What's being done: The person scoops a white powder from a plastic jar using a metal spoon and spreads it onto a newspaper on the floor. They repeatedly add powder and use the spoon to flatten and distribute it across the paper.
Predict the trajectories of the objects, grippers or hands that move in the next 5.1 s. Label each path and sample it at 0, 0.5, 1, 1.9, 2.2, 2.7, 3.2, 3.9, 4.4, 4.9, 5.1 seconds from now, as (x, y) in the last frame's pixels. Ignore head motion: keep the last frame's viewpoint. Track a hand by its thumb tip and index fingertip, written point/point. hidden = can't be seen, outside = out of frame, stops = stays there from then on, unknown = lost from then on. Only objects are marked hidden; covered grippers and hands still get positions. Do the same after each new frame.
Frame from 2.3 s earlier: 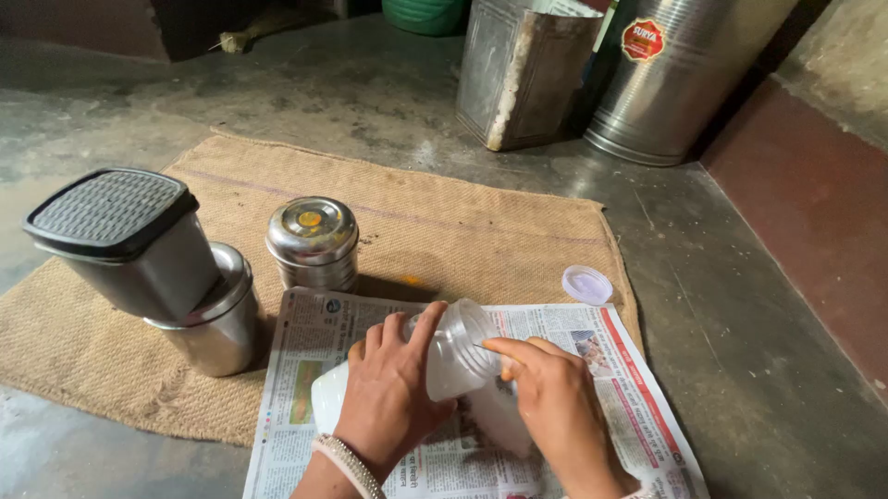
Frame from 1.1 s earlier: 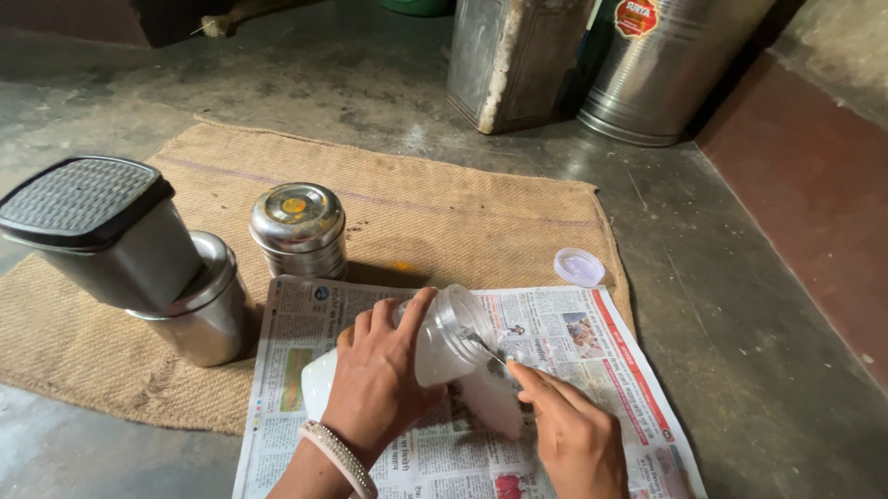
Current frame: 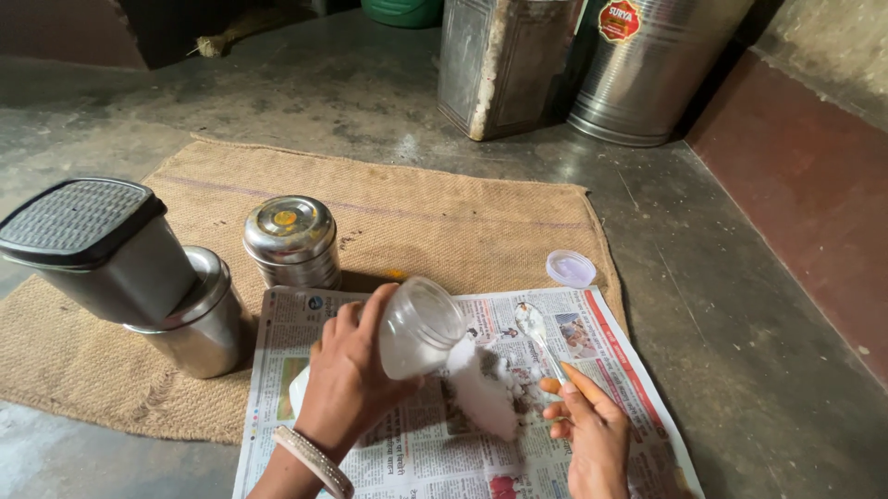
clear plastic jar: (393, 347) (389, 361) (364, 349) (407, 379) (417, 361) (433, 346) (436, 334) (414, 327) (399, 332) (390, 339) (405, 331)
metal spoon: (548, 352) (542, 357) (531, 369) (556, 355) (565, 351) (562, 352) (563, 351) (568, 352) (559, 348) (557, 362) (552, 355)
left hand: (419, 387)/(393, 279) (422, 410)/(393, 294) (404, 380)/(341, 278) (416, 398)/(442, 318) (410, 379)/(477, 312) (423, 356)/(509, 318) (431, 348)/(513, 314) (414, 342)/(481, 286) (411, 376)/(357, 278) (417, 387)/(339, 307) (426, 379)/(351, 294)
right hand: (567, 386)/(563, 367) (563, 391)/(556, 370) (553, 404)/(547, 384) (574, 385)/(567, 369) (583, 380)/(575, 363) (584, 382)/(573, 364) (584, 381)/(574, 364) (587, 384)/(578, 366) (581, 384)/(572, 363) (581, 396)/(572, 376) (576, 388)/(568, 369)

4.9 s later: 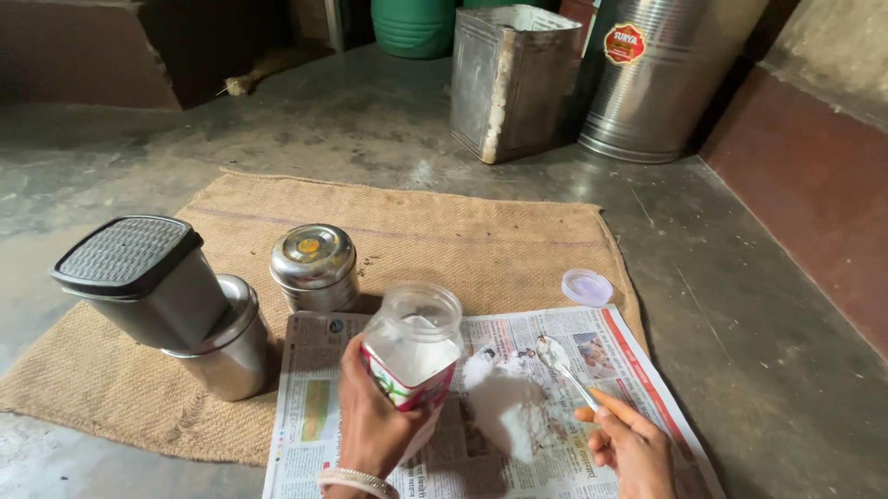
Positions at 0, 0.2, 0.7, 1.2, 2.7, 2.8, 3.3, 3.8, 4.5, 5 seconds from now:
clear plastic jar: (409, 360) (424, 352) (430, 340) (439, 342) (449, 346) stops
metal spoon: (574, 380) (569, 373) (568, 359) (575, 366) (584, 358) (590, 345) (508, 336) (567, 331) (545, 371) (543, 383)
left hand: (437, 406)/(360, 330) (445, 399)/(372, 318) (457, 378)/(395, 292) (460, 381)/(410, 291) (469, 388)/(421, 294) (469, 390)/(423, 295) (470, 393)/(425, 301) (467, 388)/(426, 296) stops
right hand: (601, 414)/(591, 395) (595, 406)/(587, 387) (592, 374)/(583, 362) (601, 375)/(595, 362) (627, 371)/(609, 365) (638, 362)/(618, 353) (556, 357)/(529, 333) (589, 348)/(582, 334) (576, 379)/(563, 370) (578, 385)/(564, 383)

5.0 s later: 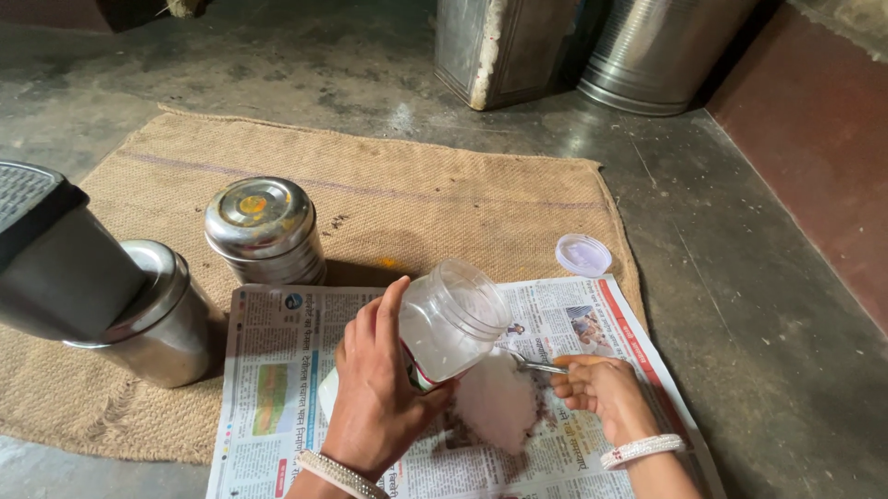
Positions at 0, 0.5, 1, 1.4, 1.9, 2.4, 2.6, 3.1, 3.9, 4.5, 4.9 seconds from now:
metal spoon: (534, 365) (563, 333) (587, 298) (563, 299) (517, 324) (517, 329) (508, 328) (502, 332) (570, 354) (556, 387) (564, 366)
right hand: (574, 369)/(557, 365) (607, 344)/(588, 335) (652, 315)/(626, 303) (633, 317)/(605, 303) (559, 328)/(538, 317) (552, 333)/(531, 320) (538, 339)/(526, 316) (536, 340)/(524, 317) (604, 363)/(592, 353) (589, 384)/(571, 380) (610, 374)/(592, 368)

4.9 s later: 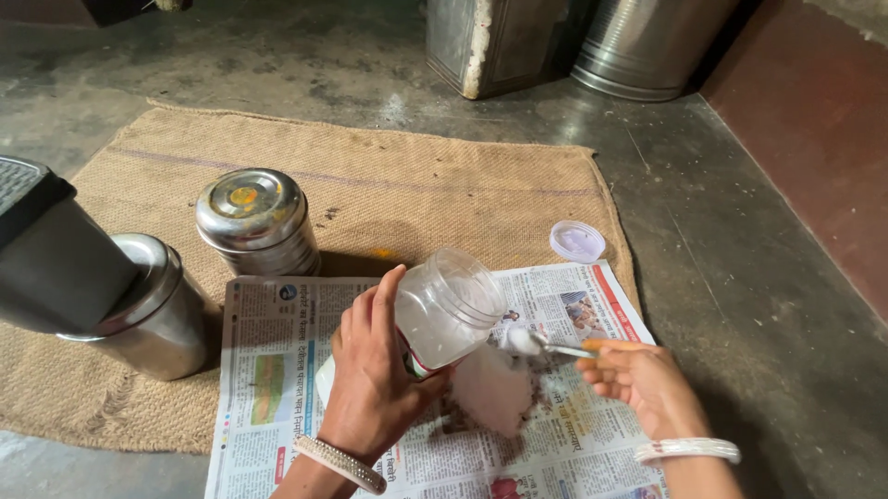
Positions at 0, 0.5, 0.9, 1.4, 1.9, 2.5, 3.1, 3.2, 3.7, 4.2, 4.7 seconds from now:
metal spoon: (558, 348) (595, 295) (561, 290) (515, 314) (544, 283) (552, 320) (525, 347) (525, 349) (541, 346) (572, 304) (520, 303)
right hand: (603, 354)/(586, 349) (654, 310)/(631, 298) (637, 306)/(606, 293) (551, 324)/(531, 305) (602, 308)/(581, 287) (580, 331)/(567, 320) (551, 351)/(533, 342) (553, 354)/(534, 345) (575, 351)/(557, 346) (626, 319)/(604, 307) (573, 316)/(555, 301)

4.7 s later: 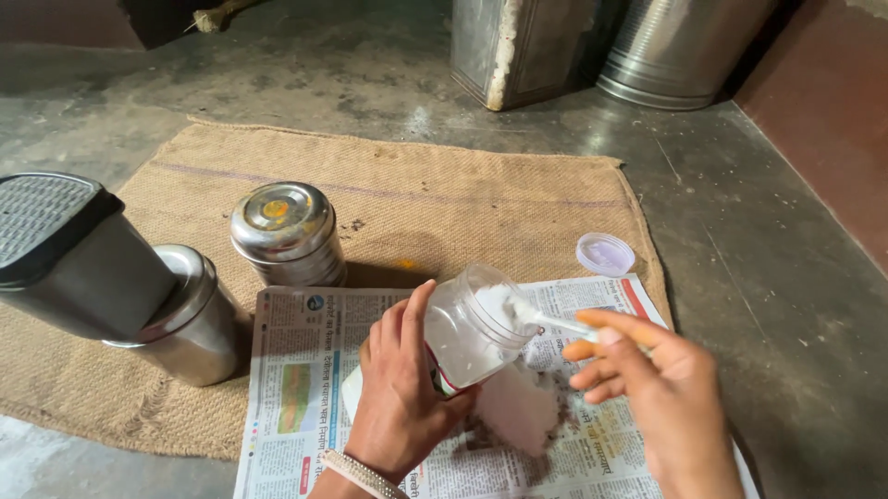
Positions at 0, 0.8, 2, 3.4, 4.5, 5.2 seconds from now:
clear plastic jar: (455, 342) (454, 343) (453, 338) (451, 344) (380, 381) (344, 402)
metal spoon: (548, 320) (636, 346) (579, 418) (515, 349) (383, 379) (430, 382)
left hand: (474, 395)/(428, 276) (473, 393)/(423, 281) (476, 400)/(420, 287) (459, 406)/(398, 285) (379, 448)/(303, 332) (358, 497)/(153, 406)
right hand: (605, 336)/(585, 319) (683, 376)/(667, 354) (607, 434)/(591, 415) (573, 374)/(539, 332) (490, 438)/(430, 384) (509, 409)/(475, 363)

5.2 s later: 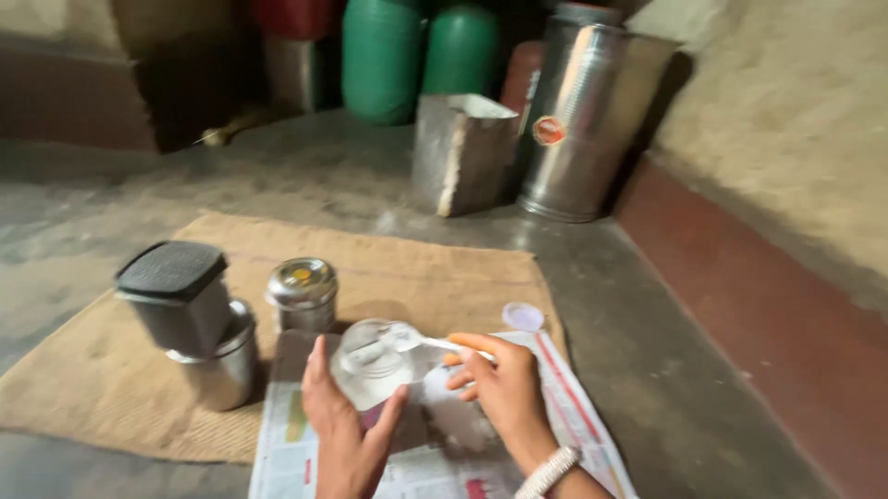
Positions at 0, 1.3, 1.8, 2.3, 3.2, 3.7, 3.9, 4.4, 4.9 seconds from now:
clear plastic jar: (372, 381) (381, 373) (381, 373) (391, 368) (396, 359) stops
metal spoon: (433, 342) (505, 282) (442, 314) (428, 339) (437, 329) (427, 329) stops
left hand: (402, 390)/(318, 342) (436, 303)/(406, 258) (386, 363)/(334, 318) (415, 408)/(347, 345) (409, 393)/(363, 332) stops
right hand: (468, 349)/(453, 336) (555, 249)/(532, 254) (471, 310)/(459, 309) (457, 338)/(444, 335) (468, 333)/(458, 329) (459, 332)/(451, 330) (458, 332)/(450, 330) (461, 339)/(452, 335) (454, 334)/(445, 330)

